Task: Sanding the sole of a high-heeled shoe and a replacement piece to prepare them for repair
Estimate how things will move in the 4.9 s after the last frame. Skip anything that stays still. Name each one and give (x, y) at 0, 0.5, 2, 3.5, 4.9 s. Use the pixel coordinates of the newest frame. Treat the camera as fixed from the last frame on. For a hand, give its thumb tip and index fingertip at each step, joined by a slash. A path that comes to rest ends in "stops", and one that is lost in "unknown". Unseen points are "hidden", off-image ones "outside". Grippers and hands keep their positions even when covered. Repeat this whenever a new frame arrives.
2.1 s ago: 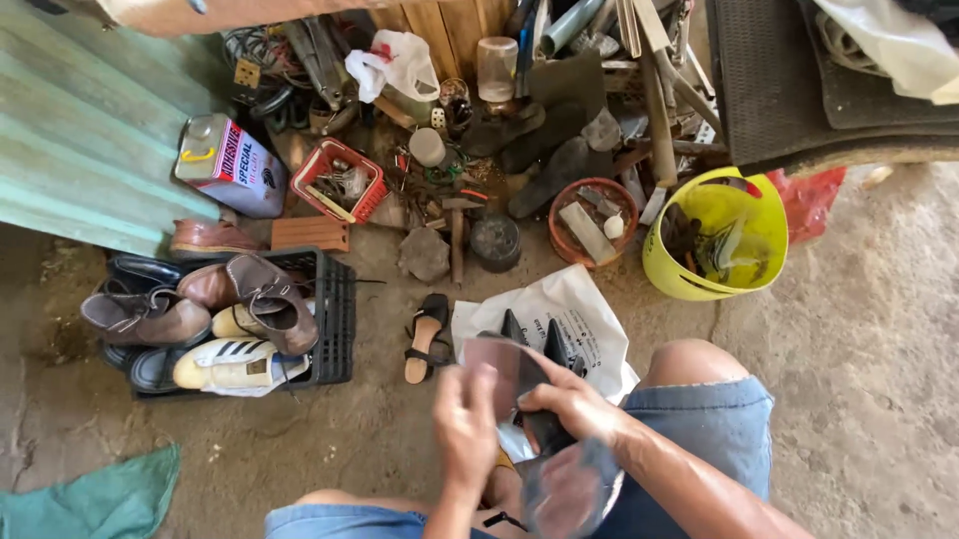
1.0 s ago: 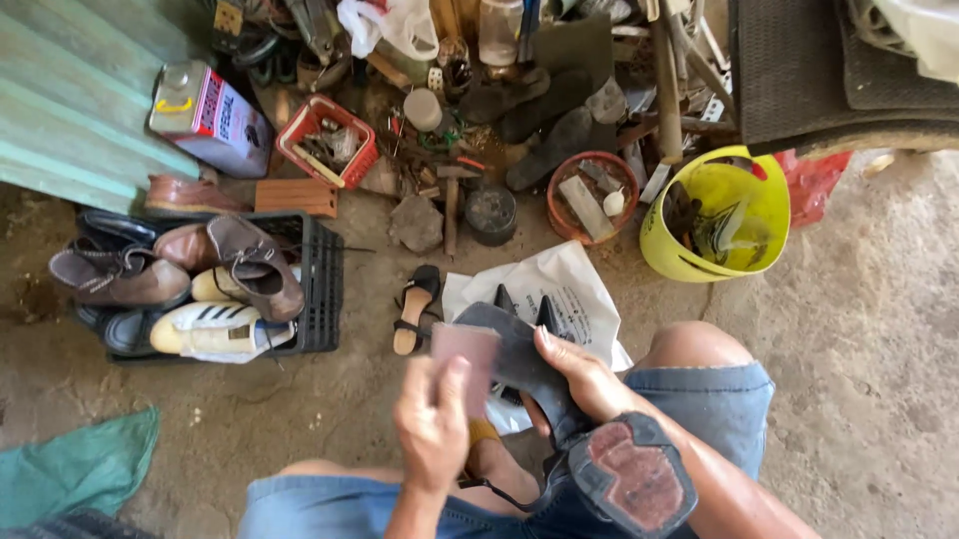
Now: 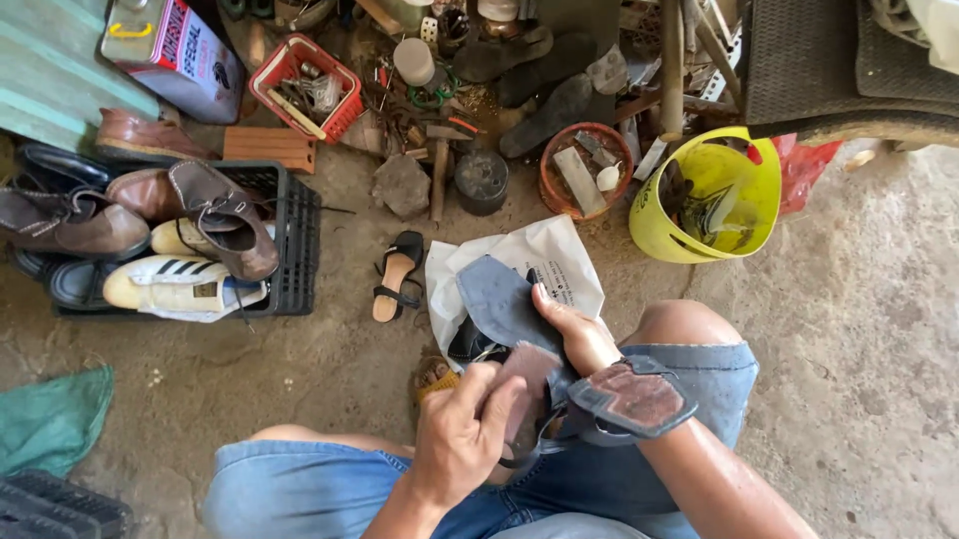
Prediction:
reddish-brown sandpaper piece: (523, 386) (424, 356) (644, 390) (593, 304) (484, 443)
black heeled sandal with peeling sole: (562, 367) (564, 339) (687, 360) (704, 360) (659, 372)
left hand: (515, 388)/(503, 398) (427, 370)/(418, 372) (650, 419)/(669, 381) (584, 320)/(565, 280) (524, 469)/(503, 410)
right hand: (537, 290)/(522, 303) (574, 263)/(525, 307) (798, 378)/(762, 308) (803, 406)/(769, 325) (720, 342)/(691, 341)

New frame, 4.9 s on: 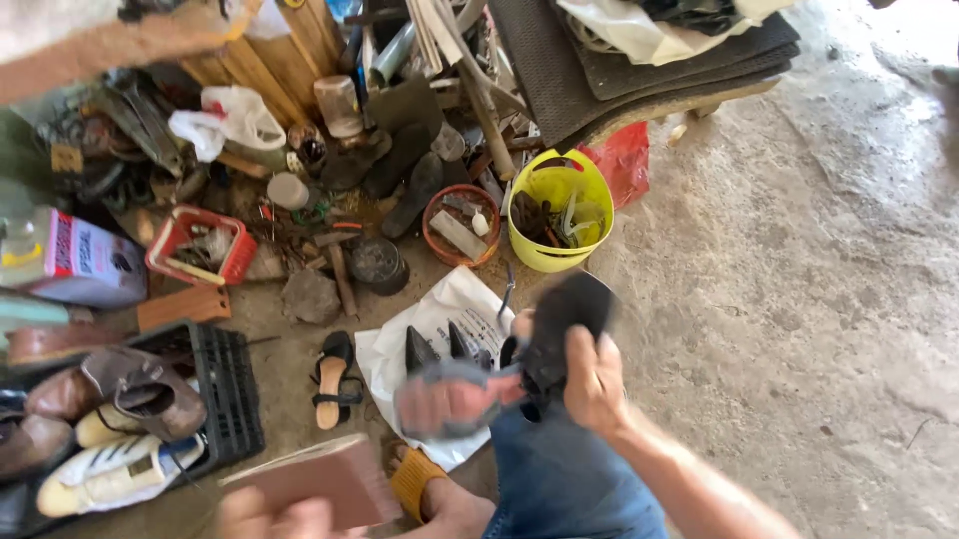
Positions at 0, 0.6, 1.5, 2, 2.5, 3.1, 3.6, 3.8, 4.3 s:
reddish-brown sandpaper piece: (315, 485) (427, 457) (434, 450) (447, 466) (403, 451) (403, 431) (420, 454) (413, 454) (401, 456)
black heeled sandal with peeling sole: (524, 371) (443, 458) (446, 452) (446, 463) (407, 459) (409, 441) (421, 450) (415, 450) (451, 421)
left hand: (368, 496)/(319, 450) (410, 469)/(407, 449) (420, 466)/(418, 449) (437, 476)/(434, 464) (393, 466)/(389, 459) (404, 442)/(410, 448) (413, 465)/(410, 463) (407, 463)/(410, 469) (390, 470)/(395, 466)
right hand: (551, 327)/(546, 335) (396, 368)/(398, 419) (397, 367)/(395, 432) (390, 397)/(397, 445) (397, 388)/(418, 419) (422, 349)/(396, 420) (429, 352)/(377, 419) (431, 350)/(373, 419) (456, 344)/(410, 417)

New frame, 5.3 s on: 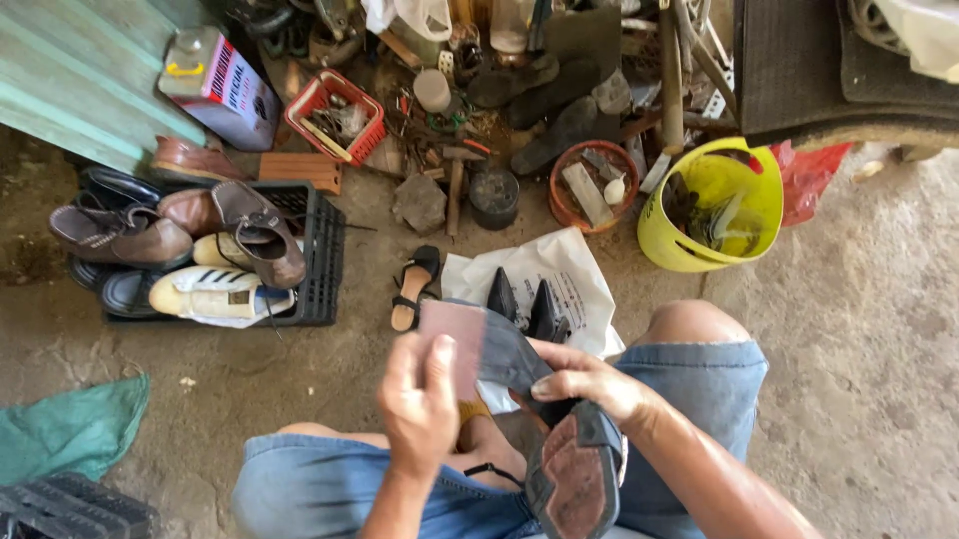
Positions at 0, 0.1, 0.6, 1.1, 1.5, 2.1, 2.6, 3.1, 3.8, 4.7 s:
reddish-brown sandpaper piece: (453, 341) (503, 377) (487, 359) (391, 337) (333, 323) (267, 308) (242, 340) (265, 312) (258, 309) hidden
black heeled sandal with peeling sole: (547, 407) (541, 404) (528, 389) (604, 275) (780, 372) (787, 434) stops
black heeled sandal with peeling sole: (414, 287) (414, 287) (414, 287) (414, 287) (414, 287) (414, 287) (414, 287) (414, 287) (390, 272) (495, 302)
left hand: (441, 345)/(441, 358) (494, 374)/(495, 372) (481, 359)/(477, 367) (451, 326)/(444, 320) (438, 269)/(432, 260) (288, 291)/(273, 282) (243, 342)/(216, 353) (262, 312)/(220, 276) (254, 305)/(218, 274) (479, 391)/(490, 346)
right hand: (539, 393)/(501, 371) (538, 391)/(502, 357) (531, 380)/(505, 359) (634, 270)/(636, 219) (807, 387)/(815, 385) (812, 364)/(834, 365) (461, 262)/(463, 235) (442, 312)/(434, 297) (390, 265)/(399, 267) (513, 330)/(523, 336)

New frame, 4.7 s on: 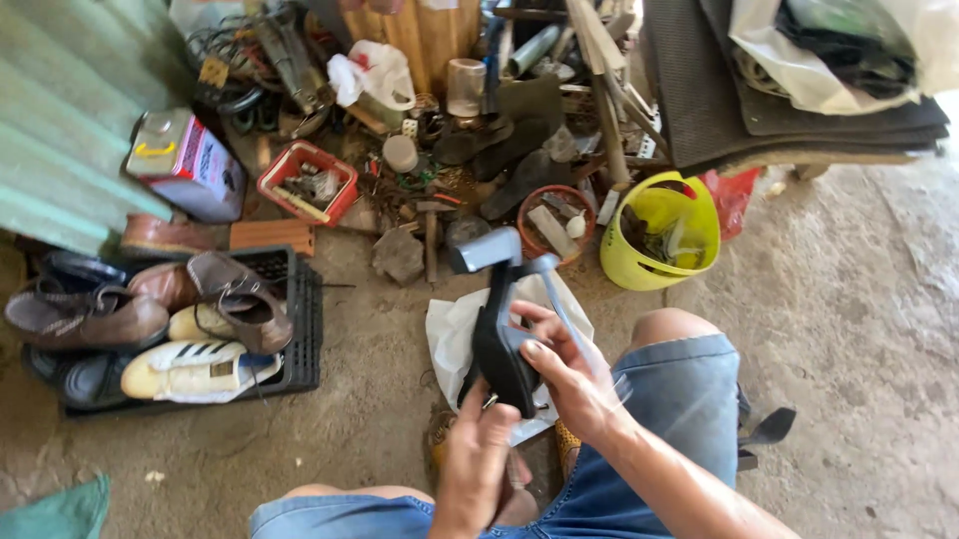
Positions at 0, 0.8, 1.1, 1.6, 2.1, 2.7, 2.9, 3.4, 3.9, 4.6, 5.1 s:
reddish-brown sandpaper piece: hidden (620, 454) (594, 455) (613, 470) (742, 484) (496, 382) (563, 379) (598, 377) (585, 367) (603, 386) (568, 384)
black heeled sandal with peeling sole: (506, 326) (690, 383) (687, 385) (711, 397) (773, 381) (628, 386) (578, 369) (599, 388) (609, 370) (611, 362) (618, 387)
left hand: (508, 407)/(504, 369) (643, 434)/(628, 361) (623, 432)/(587, 366) (630, 419)/(606, 410) (765, 440)/(735, 423) (489, 395)/(467, 359) (552, 383)/(554, 345) (589, 383)/(587, 343) (584, 371)/(578, 331) (608, 397)/(602, 352) (564, 374)/(553, 342)
right hand: (530, 346)/(538, 351) (806, 411)/(828, 340) (762, 403)/(777, 353) (751, 407)/(790, 353) (773, 370)/(788, 337) (635, 341)/(593, 330) (582, 331)/(555, 332) (575, 344)/(577, 361) (578, 335)/(591, 352) (609, 403)/(615, 305) (618, 314)/(554, 370)

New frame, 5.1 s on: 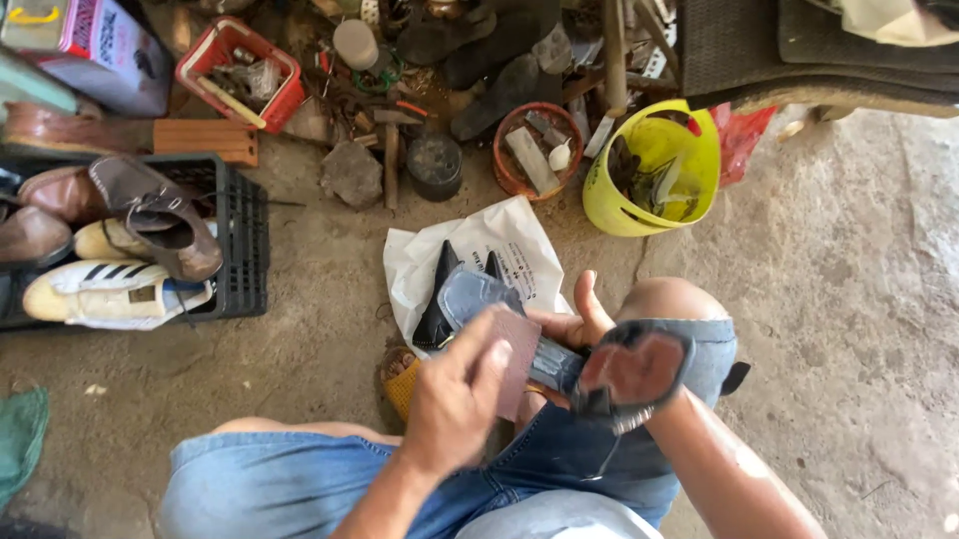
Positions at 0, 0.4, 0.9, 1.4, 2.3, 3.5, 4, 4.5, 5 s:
reddish-brown sandpaper piece: (508, 359) (518, 373) (523, 386) (504, 354) (511, 351) (480, 296) (478, 297) (489, 306) (468, 287)
black heeled sandal with peeling sole: (569, 356) (568, 354) (563, 342) (564, 365) (547, 377) (538, 390) (540, 379) (547, 356) (540, 369)
left hand: (503, 349)/(499, 307) (513, 362)/(507, 323) (519, 376)/(512, 329) (493, 349)/(497, 308) (506, 347)/(505, 308) (479, 295)/(474, 269) (474, 294)/(467, 263) (482, 299)/(472, 265) (452, 275)/(445, 246)
right hand: (583, 276)/(503, 330) (587, 275)/(503, 311) (587, 274)/(503, 309) (536, 357)/(506, 319) (535, 364)/(492, 325) (525, 377)/(488, 315) (527, 374)/(491, 309) (544, 343)/(514, 286) (531, 357)/(498, 297)

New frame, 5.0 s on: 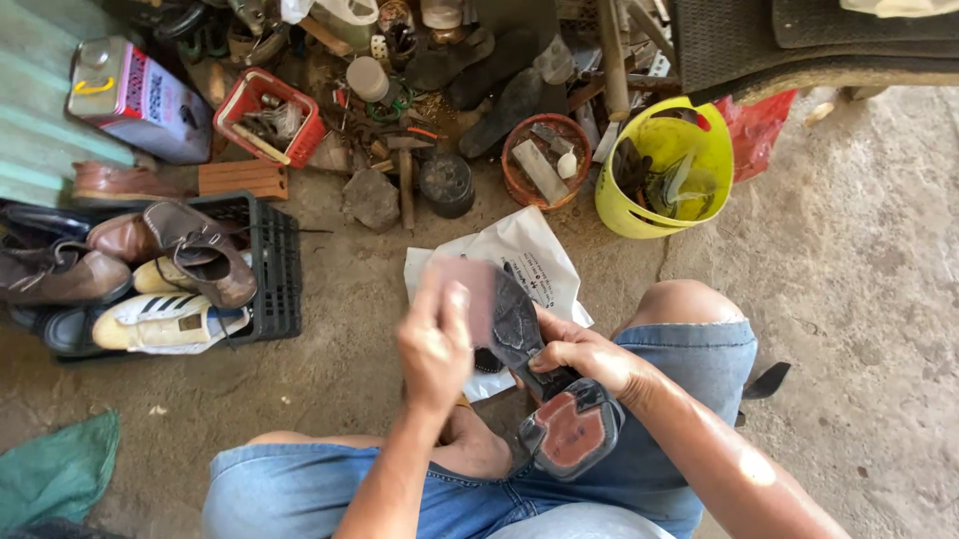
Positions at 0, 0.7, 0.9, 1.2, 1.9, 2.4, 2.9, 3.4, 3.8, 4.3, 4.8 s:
reddish-brown sandpaper piece: (463, 299) (470, 329) (484, 354) (470, 337) (459, 320) (455, 319) (484, 316) (481, 315) (459, 289) stops
black heeled sandal with peeling sole: (545, 377) (573, 370) (572, 374) (568, 358) (556, 404) (560, 406) (559, 395) (546, 396) (532, 397) (529, 396) (552, 390)
left hand: (445, 289)/(440, 262) (461, 326)/(454, 290) (473, 346)/(478, 312) (462, 337)/(450, 306) (447, 313)/(427, 272) (445, 313)/(426, 270) (481, 315)/(461, 274) (474, 312)/(451, 274) (443, 281)/(417, 248) (444, 285)/(414, 249) (455, 290)/(437, 260)
right hand: (535, 365)/(501, 308) (553, 352)/(517, 332) (553, 358)/(515, 324) (550, 347)/(521, 332) (521, 377)/(496, 353) (526, 390)/(503, 366) (530, 365)/(510, 344) (519, 369)/(500, 347) (512, 368)/(486, 322) (514, 366)/(491, 315) (526, 372)/(501, 348)

